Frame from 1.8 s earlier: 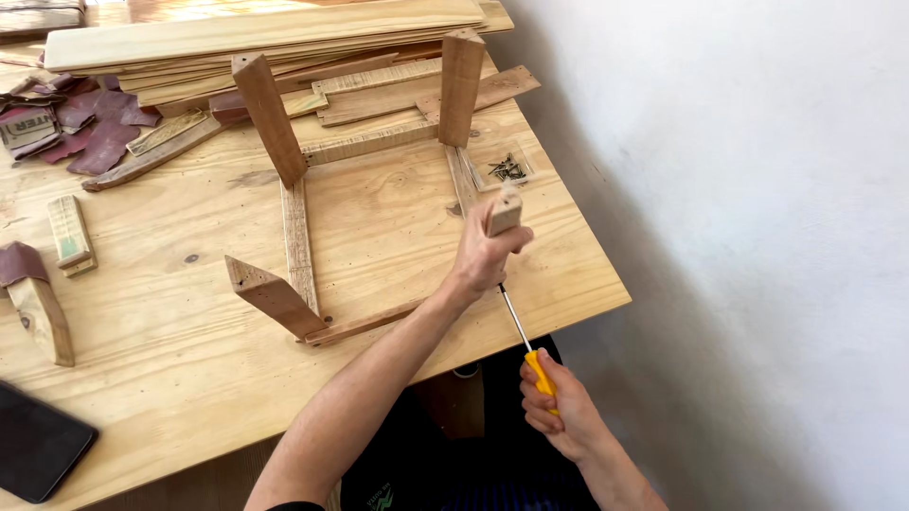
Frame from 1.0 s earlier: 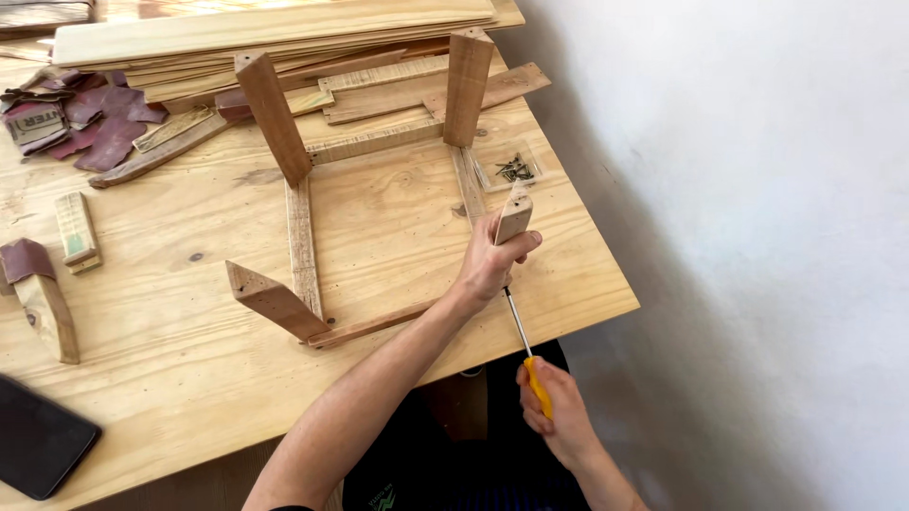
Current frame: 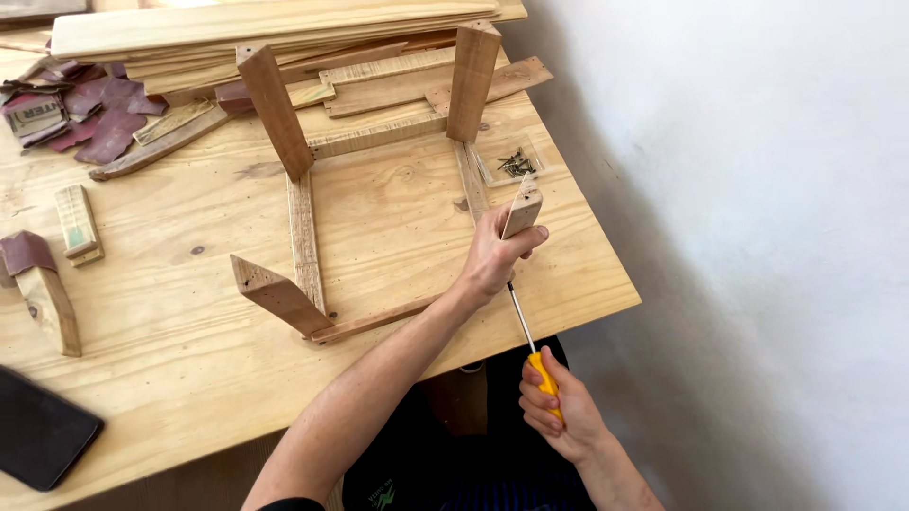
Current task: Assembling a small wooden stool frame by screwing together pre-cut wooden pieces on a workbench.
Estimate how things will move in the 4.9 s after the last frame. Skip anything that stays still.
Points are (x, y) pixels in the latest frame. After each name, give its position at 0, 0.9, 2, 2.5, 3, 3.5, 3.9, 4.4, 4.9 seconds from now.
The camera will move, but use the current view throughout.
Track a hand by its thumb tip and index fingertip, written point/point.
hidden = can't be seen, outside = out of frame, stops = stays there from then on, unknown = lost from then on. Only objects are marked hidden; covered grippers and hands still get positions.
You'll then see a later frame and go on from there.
wooden stool frame: (389, 209) (386, 215) (380, 217) (383, 217) (387, 224) (385, 233) (382, 229) (383, 230) (348, 241)
yellow-handled screwdriver: (537, 361) (544, 357) (538, 359) (536, 360) (539, 359) (544, 357) (536, 363) (598, 310) (562, 255)
clear plastic box of screws: (511, 163) (511, 163) (511, 163) (511, 163) (511, 163) (511, 163) (511, 163) (511, 163) (517, 181)
left hand: (545, 234)/(514, 239) (541, 234)/(513, 242) (542, 235)/(517, 241) (544, 236)/(514, 242) (548, 242)/(524, 249) (547, 249)/(529, 255) (546, 243)/(530, 245) (484, 304)/(469, 264) (369, 351)/(371, 346)
right hand: (542, 348)/(537, 384) (538, 350)/(533, 383) (534, 351)/(530, 378) (540, 343)/(536, 381) (537, 347)/(543, 387) (536, 347)/(537, 378) (545, 345)/(535, 382) (596, 318)/(600, 314) (561, 260)/(568, 246)

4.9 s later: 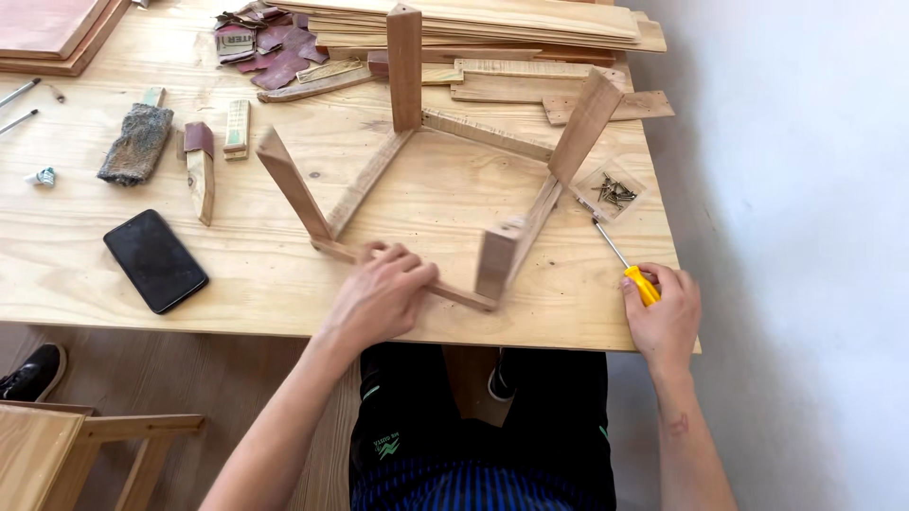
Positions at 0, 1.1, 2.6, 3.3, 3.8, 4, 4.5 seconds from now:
wooden stool frame: (443, 192) (394, 192) (430, 197) stops
left hand: (430, 292)/(432, 289) (381, 261)/(326, 250) (367, 268)/(357, 244) (365, 267)/(355, 248) (365, 269)/(356, 260) (370, 256)/(346, 231) (365, 271)/(353, 242)
right hand: (631, 278)/(642, 267) (507, 232)/(531, 199) (520, 287)/(524, 228) (507, 297)/(522, 258) (511, 284)/(516, 255) (510, 271)/(534, 223) (506, 251)/(527, 227)

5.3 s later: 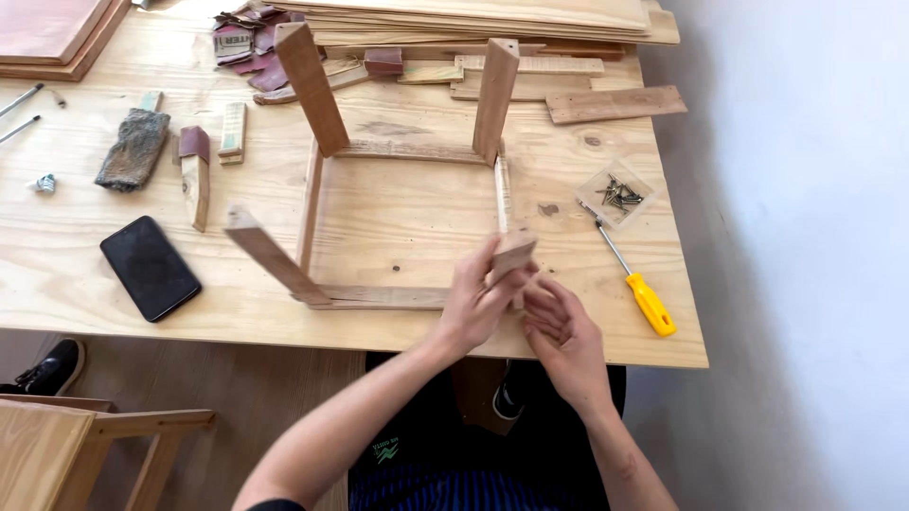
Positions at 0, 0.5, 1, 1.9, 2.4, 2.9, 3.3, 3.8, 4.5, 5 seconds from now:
wooden stool frame: (405, 206) (413, 211) (414, 209) (409, 191) (403, 184) (400, 188) (415, 188) (425, 186) (408, 188) (404, 188)
small dark screw: hidden hidden hidden hidden hidden (626, 172) (523, 293) (518, 297) (509, 293) (509, 293)
left hand: (533, 280)/(532, 256) (484, 311)/(526, 286) (474, 294)/(529, 276) (520, 283)/(512, 243) (510, 311)/(503, 249) (510, 311)/(483, 286) (517, 308)/(498, 272) (517, 303)/(505, 264) (515, 299)/(497, 271) (505, 300)/(484, 285)
right hand: (525, 334)/(544, 280) (498, 325)/(510, 293) (505, 319)/(513, 285) (598, 264)/(592, 242) (627, 175)/(622, 174) (636, 173)/(638, 171) (535, 295)/(535, 292) (523, 297)/(524, 292) (515, 296)/(515, 292) (512, 299)/(513, 288)

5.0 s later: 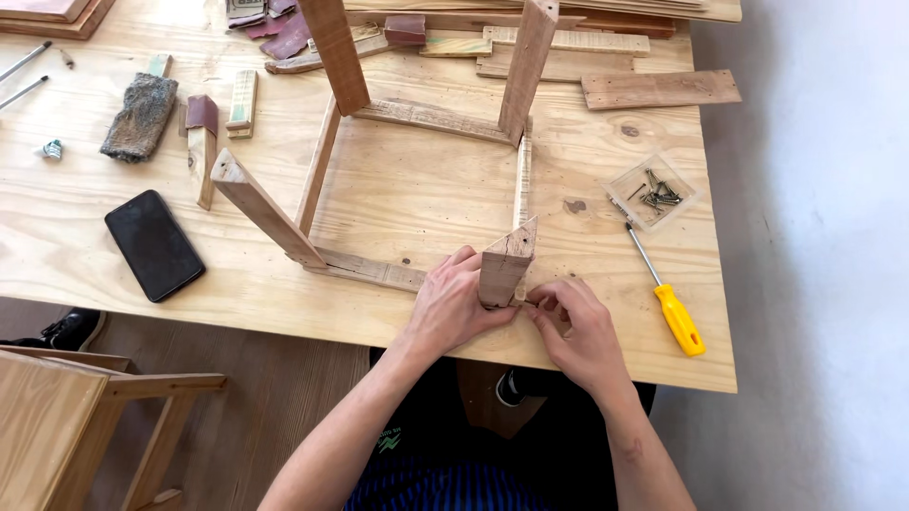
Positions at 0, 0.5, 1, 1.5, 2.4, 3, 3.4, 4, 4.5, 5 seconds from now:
wooden stool frame: (416, 182) (414, 182) (409, 185) (410, 185) (416, 193) (429, 205) (426, 206) (425, 208) (417, 219) (416, 206)
yellow-handled screwdriver: (665, 292) (665, 292) (667, 312) (622, 340) (622, 344) (628, 373) (615, 384) (624, 364) (625, 361) (626, 355)
small dark screw: (524, 302) (528, 304) (527, 305) (527, 305) (530, 311) (531, 332) (527, 330) (524, 327) (521, 326) (520, 317)
left hand: (519, 312)/(497, 293) (513, 310)/(495, 293) (514, 311)/(495, 290) (517, 308)/(492, 295) (532, 313)/(508, 300) (520, 342)/(525, 309) (513, 340)/(524, 307) (512, 345)/(526, 302) (504, 361)/(529, 300) (507, 341)/(524, 290)
right hand: (526, 310)/(529, 300) (538, 302)/(540, 290) (662, 315)/(668, 302) (618, 347)/(617, 329) (619, 350)/(616, 332) (625, 392)/(633, 365) (614, 414)/(627, 374) (621, 391)/(632, 362) (630, 389)/(624, 362) (632, 368)/(624, 356)

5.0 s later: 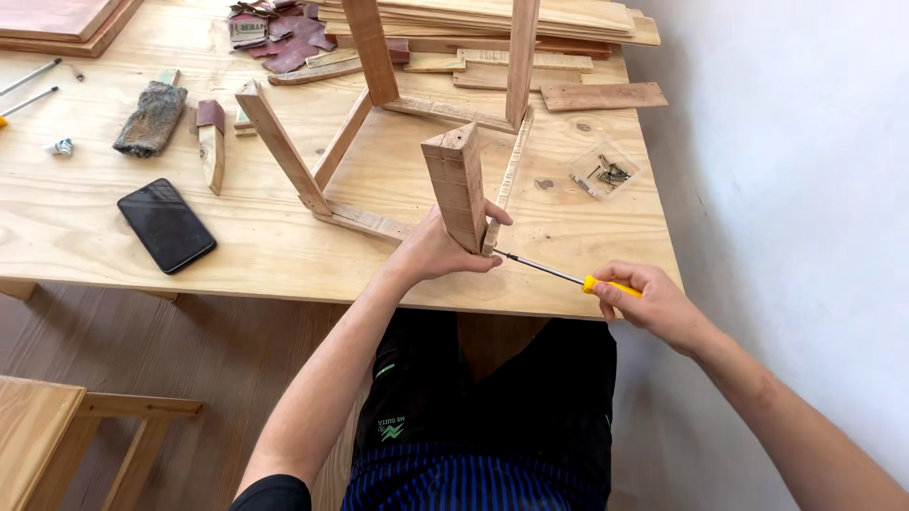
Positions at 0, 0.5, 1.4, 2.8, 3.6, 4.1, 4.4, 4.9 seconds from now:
yellow-handled screwdriver: (591, 285) (593, 275) (584, 298) (581, 301) (571, 308) (574, 308) (577, 303) (581, 301)
small dark screw: (503, 254) (504, 242) (501, 266) (497, 265) (488, 273) (490, 272) (490, 270) (498, 267)
left hand: (494, 264)/(505, 221) (491, 259)/(505, 210) (482, 276)/(503, 233) (475, 276)/(500, 230) (458, 289)/(493, 245) (461, 285)/(498, 239) stops
right hand: (596, 286)/(589, 280) (601, 290)/(604, 269) (585, 312)/(597, 294) (584, 313)/(595, 303) (573, 321)/(584, 313) (577, 321)/(589, 306) (579, 314)/(590, 299) (584, 315)/(590, 301)

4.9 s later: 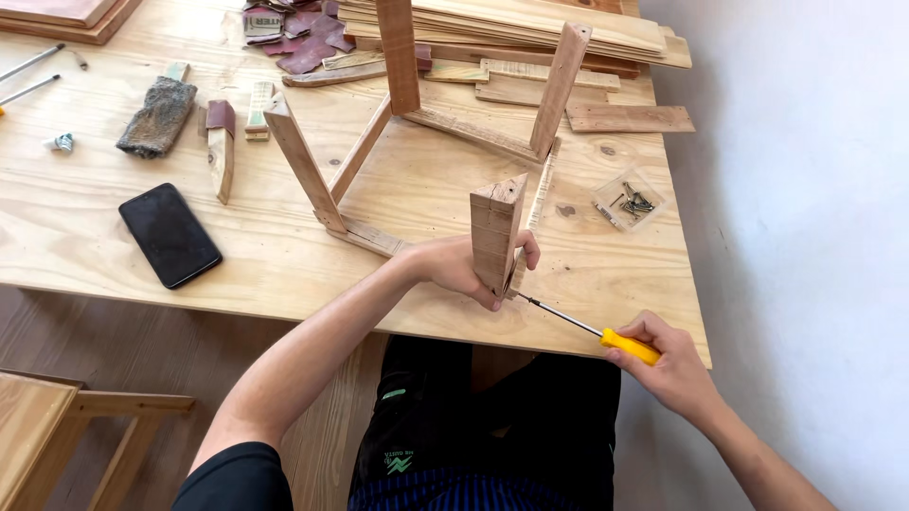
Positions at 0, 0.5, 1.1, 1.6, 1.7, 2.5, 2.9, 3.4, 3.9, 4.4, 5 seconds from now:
left hand: (497, 317)/(533, 275) (493, 306)/(527, 267) (494, 304)/(525, 267) (489, 307)/(526, 273) (489, 309)/(527, 273) (493, 307)/(534, 264) (498, 308)/(541, 262) (502, 307)/(537, 266) (501, 306)/(548, 246) (509, 301)/(540, 261) (519, 300)/(542, 266)

